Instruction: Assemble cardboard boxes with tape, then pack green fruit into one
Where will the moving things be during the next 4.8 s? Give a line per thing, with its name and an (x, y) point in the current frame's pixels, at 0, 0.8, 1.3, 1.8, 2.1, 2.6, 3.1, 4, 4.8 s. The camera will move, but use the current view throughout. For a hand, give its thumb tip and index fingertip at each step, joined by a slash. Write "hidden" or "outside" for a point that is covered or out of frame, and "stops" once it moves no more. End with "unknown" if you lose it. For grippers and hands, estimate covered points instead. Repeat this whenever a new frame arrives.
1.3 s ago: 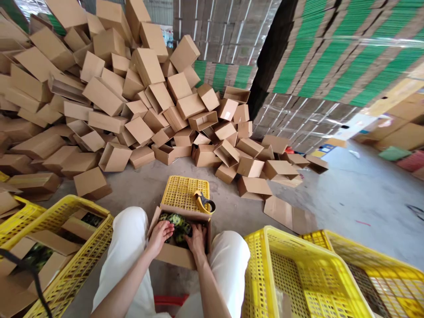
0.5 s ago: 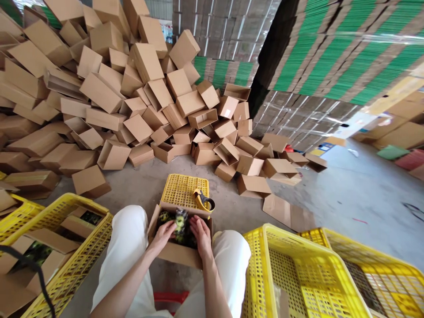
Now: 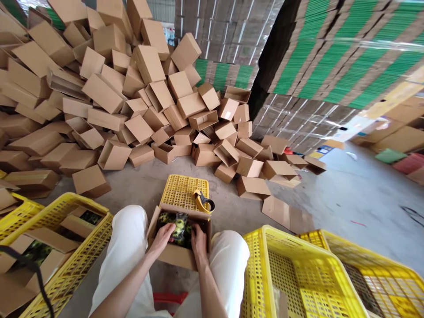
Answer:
green fruit in clear plastic wrap: (181, 228) (184, 226) (178, 225) (178, 229) (185, 228) (183, 230) (188, 229) (202, 226) (185, 232)
left hand: (176, 224)/(177, 227) (181, 232)/(179, 224) (169, 218)/(170, 231) (172, 220)/(173, 227) (174, 222)/(174, 227) (179, 230)/(179, 222) (177, 233)/(181, 227) (171, 230)/(175, 221) (172, 227)/(175, 226)
right hand: (192, 230)/(190, 224) (201, 224)/(199, 218) (190, 242)/(190, 239) (190, 240)/(187, 238) (204, 228)/(201, 224) (191, 230)/(190, 224) (198, 231)/(201, 219) (200, 226)/(198, 225) (197, 227)/(196, 223)

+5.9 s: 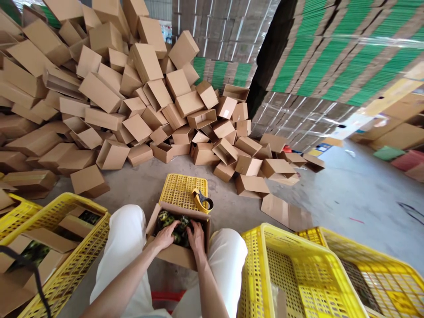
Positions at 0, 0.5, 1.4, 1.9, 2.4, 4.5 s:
green fruit in clear plastic wrap: (182, 229) (193, 227) (183, 231) (194, 226) (193, 225) (188, 229)
left hand: (169, 237)/(180, 224) (175, 237)/(177, 230) (174, 223)/(172, 228) (166, 228)/(167, 228) (166, 225)/(170, 224) (170, 234)/(170, 218)
right hand: (189, 226)/(188, 222) (206, 226)/(203, 225) (195, 232)/(196, 220) (191, 228)/(196, 221) (190, 228)/(193, 224) (199, 226)/(198, 220)

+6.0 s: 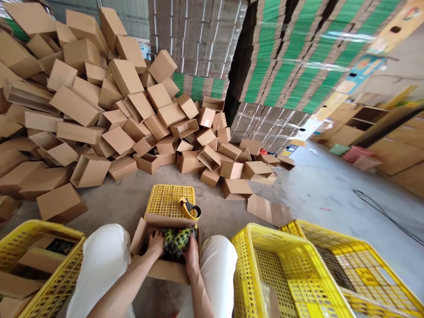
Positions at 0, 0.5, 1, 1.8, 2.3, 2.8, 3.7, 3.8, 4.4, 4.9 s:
green fruit in clear plastic wrap: (178, 240) (178, 238) (175, 239) (169, 240) (172, 241) (172, 242) (165, 240) (165, 239) (166, 239) (176, 242)
left hand: (163, 252)/(167, 239) (156, 239)/(161, 235) (148, 224)/(152, 223) (160, 251)/(164, 233) (168, 246)/(172, 234) (164, 243)/(170, 233) (163, 230)/(160, 234) (162, 230)/(160, 234) (163, 230)/(159, 234) (159, 228)/(156, 230)

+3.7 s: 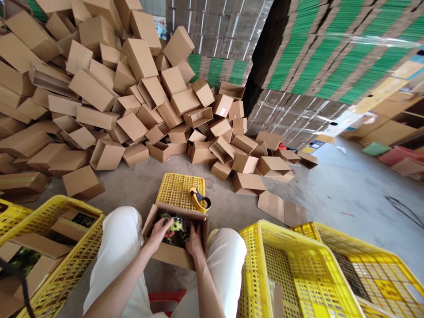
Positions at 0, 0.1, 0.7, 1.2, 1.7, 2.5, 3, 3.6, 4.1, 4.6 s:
green fruit in clear plastic wrap: (176, 228) (175, 227) (177, 227) (187, 231) (186, 231) (181, 230) (181, 229) (181, 228) (182, 234) (180, 236)
left hand: (174, 218)/(171, 222) (174, 218)/(171, 222) (174, 219)/(170, 221) (171, 216)/(168, 218) (180, 229)/(182, 222) (178, 232)/(179, 224) (175, 230)/(177, 220) (171, 234)/(175, 218) (173, 235)/(179, 220) (176, 235)/(179, 232)
right hand: (188, 241)/(187, 225) (188, 239)/(185, 227) (187, 234)/(183, 230) (197, 227)/(194, 226) (197, 225)/(195, 222) (182, 238)/(185, 227) (185, 237)/(189, 222) (180, 240)/(184, 222) (191, 240)/(190, 226) (184, 234)/(182, 238)

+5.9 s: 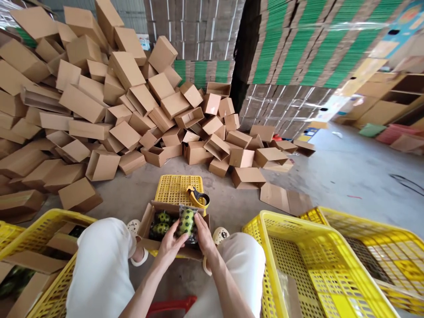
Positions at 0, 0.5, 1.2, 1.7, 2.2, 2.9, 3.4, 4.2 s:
green fruit in clear plastic wrap: (187, 223) (177, 228) (189, 235) (184, 231) (185, 218) (172, 232) (176, 224) (177, 228)
left hand: (187, 233)/(180, 218) (168, 226)/(171, 218) (186, 228)/(185, 224) (179, 218)/(182, 220) (175, 210)/(176, 210) (162, 235)/(170, 223) (175, 216)/(174, 211) (167, 240)/(170, 233)

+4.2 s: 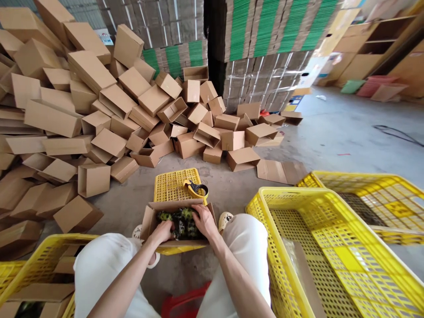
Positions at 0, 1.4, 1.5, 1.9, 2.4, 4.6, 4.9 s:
left hand: (172, 238)/(174, 231) (161, 204)/(168, 209) (162, 208)/(165, 209) (161, 220)/(167, 212) (164, 207)/(166, 208) (171, 230)/(170, 225) (167, 224)/(165, 225)
right hand: (194, 213)/(189, 207) (184, 214)/(180, 213) (187, 209)/(183, 214) (188, 210)/(185, 211) (183, 218)/(181, 210) (190, 205)/(188, 207) (190, 206)/(188, 209)

